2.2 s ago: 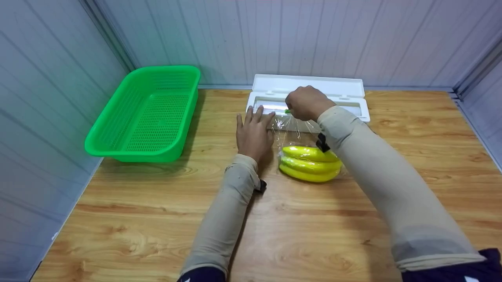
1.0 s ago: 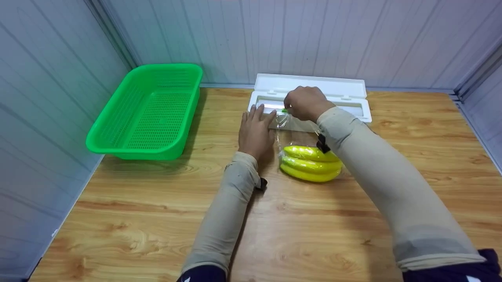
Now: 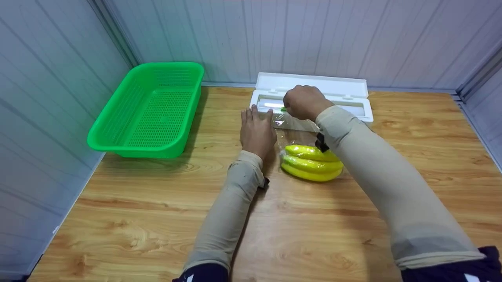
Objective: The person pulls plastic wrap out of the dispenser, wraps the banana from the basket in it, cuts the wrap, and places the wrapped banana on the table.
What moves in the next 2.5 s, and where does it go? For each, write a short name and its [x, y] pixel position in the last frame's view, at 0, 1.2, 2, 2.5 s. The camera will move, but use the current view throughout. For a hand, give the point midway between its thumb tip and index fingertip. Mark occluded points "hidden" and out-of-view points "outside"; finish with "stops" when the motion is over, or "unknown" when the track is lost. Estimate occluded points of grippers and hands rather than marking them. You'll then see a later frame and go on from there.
small green slide cutter: [284, 110] [297, 111] [302, 111] [306, 112]
right hand: [287, 109] [301, 110] [304, 110] [308, 111]

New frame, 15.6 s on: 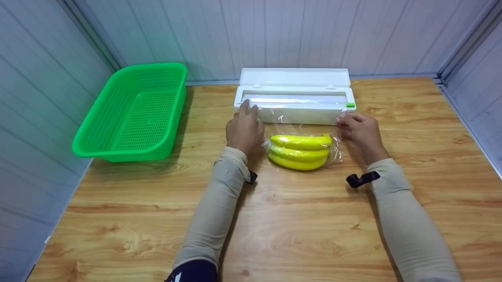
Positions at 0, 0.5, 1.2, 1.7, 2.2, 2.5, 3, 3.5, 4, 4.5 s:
left hand: [255, 111] [256, 113] [259, 114] [260, 114] [261, 117] [262, 122] [265, 120] [263, 115] [266, 117] [277, 127]

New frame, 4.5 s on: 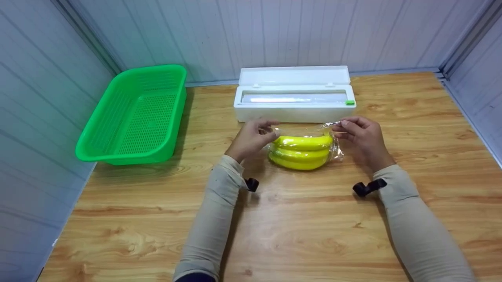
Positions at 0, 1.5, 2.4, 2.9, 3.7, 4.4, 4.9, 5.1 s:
sheet of clear plastic wrap: [304, 137] [307, 140] [311, 141] [313, 143] [316, 142] stops
left hand: [277, 127] [284, 134] [291, 144] [298, 144] [298, 143] [305, 143] stops
right hand: [338, 120] [341, 120] [341, 120] [337, 123] [330, 127] [331, 125] stops

